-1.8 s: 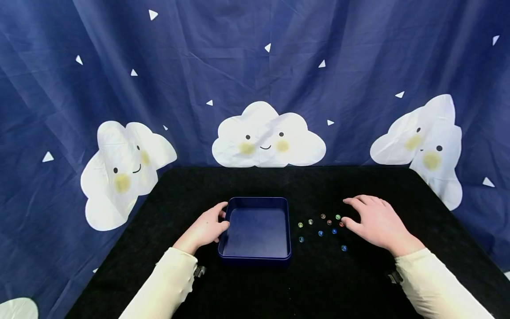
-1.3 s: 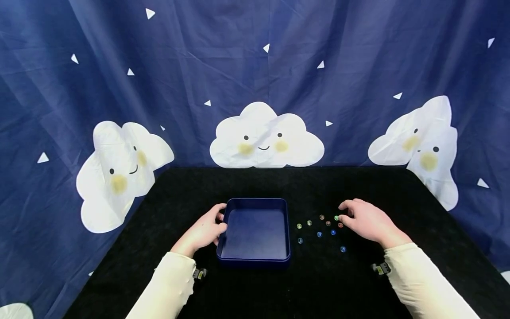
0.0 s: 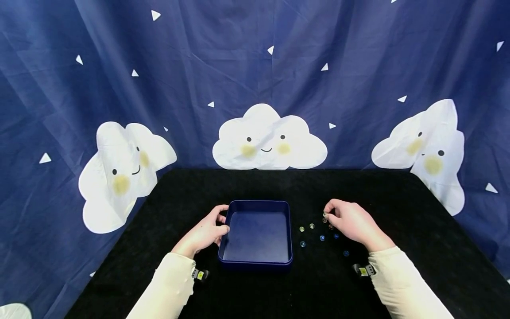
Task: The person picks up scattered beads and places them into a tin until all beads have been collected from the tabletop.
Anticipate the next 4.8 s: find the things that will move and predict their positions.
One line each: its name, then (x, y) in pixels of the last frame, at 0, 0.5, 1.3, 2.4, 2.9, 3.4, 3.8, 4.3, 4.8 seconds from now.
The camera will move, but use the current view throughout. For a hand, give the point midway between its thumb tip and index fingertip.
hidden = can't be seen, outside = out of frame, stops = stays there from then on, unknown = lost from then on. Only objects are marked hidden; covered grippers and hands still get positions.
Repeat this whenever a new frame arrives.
green glass marble: (325, 215) (303, 222) (286, 236) (238, 214) stops
dark clear glass marble: (324, 221) (324, 221) (324, 221) (324, 221) (324, 221) (324, 221) (328, 224) (316, 218) (301, 227)
right hand: (326, 217) (303, 222) (286, 238) (311, 218) (324, 215) (325, 222) (327, 227) (315, 219) (298, 227)

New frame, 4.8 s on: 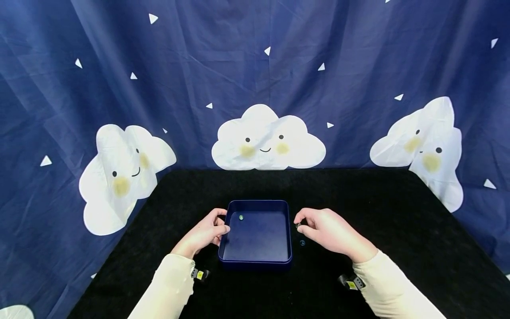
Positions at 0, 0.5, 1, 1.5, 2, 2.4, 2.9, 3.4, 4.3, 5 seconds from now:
dark clear glass marble: (298, 225) (286, 232) (241, 215) stops
pale green glass marble: (312, 225) (312, 225) (312, 225) (312, 225) (312, 225) (312, 225) (313, 228) (309, 222) (291, 237) (251, 222)
right hand: (296, 226) (285, 233) (290, 229) (305, 217) (310, 222) (312, 228) (313, 230) (308, 225) (288, 231) (305, 219)

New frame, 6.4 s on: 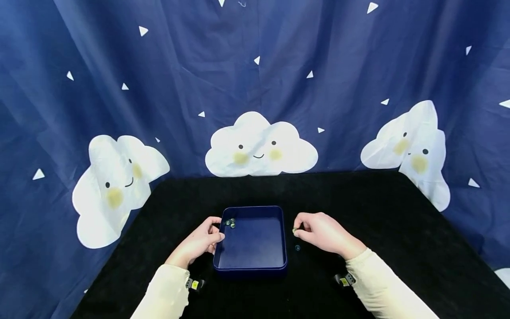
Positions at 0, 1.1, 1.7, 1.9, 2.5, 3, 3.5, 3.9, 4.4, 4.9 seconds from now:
yellow-green glass marble: (294, 230) (238, 224) stops
blue glass marble: hidden hidden (316, 240) (316, 240) (314, 236) (302, 229) (286, 228) (232, 229) stops
right hand: (295, 233) (289, 234) (310, 234) (314, 237) (315, 237) (302, 230) (283, 230) (286, 233) (295, 242) (297, 249)

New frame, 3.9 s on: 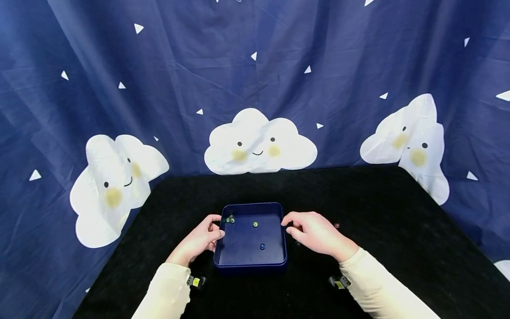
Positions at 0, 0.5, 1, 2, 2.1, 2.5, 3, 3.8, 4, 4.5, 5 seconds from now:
dark blue glass marble: (298, 244) (298, 244) (298, 243) (293, 225) (290, 224) (282, 223) (265, 231) hidden hidden hidden hidden
blue glass marble: (340, 250) (340, 250) (340, 250) (340, 250) (340, 250) (340, 250) (340, 250) (340, 250) (340, 250) (336, 245) (316, 234)
right hand: (285, 229) (295, 238) (296, 245) (291, 227) (289, 226) (280, 226) (287, 226) (320, 237) (329, 242) (335, 247) (316, 237)

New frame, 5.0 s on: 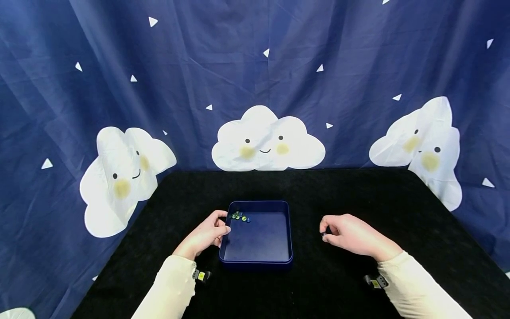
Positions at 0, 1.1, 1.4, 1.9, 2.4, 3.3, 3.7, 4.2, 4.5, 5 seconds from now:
blue glass marble: (324, 235) (294, 225) (288, 225) (258, 232) (258, 232) hidden hidden hidden hidden hidden
blue glass marble: (336, 234) (336, 234) (336, 234) (336, 234) (336, 234) (336, 234) (337, 237) (332, 234) (325, 230) (313, 226)
right hand: (324, 238) (292, 226) (287, 227) (293, 226) (316, 227) (339, 236) (337, 240) (333, 236) (324, 231) (313, 227)

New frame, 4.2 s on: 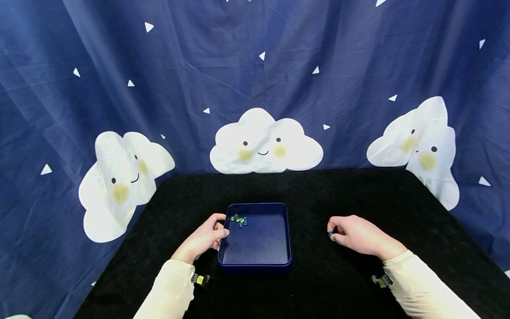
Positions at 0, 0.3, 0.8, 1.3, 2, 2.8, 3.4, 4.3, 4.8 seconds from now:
blue glass marble: (330, 235) (322, 230) (310, 227) (295, 221) (267, 224) stops
reddish glass marble: (331, 227) (331, 227) (331, 227) (331, 227) (331, 227) (331, 227) (331, 227) (329, 229) (320, 224)
right hand: (331, 237) (323, 232) (310, 229) (296, 223) (290, 218) (321, 221) (333, 228) (330, 231) (320, 227)

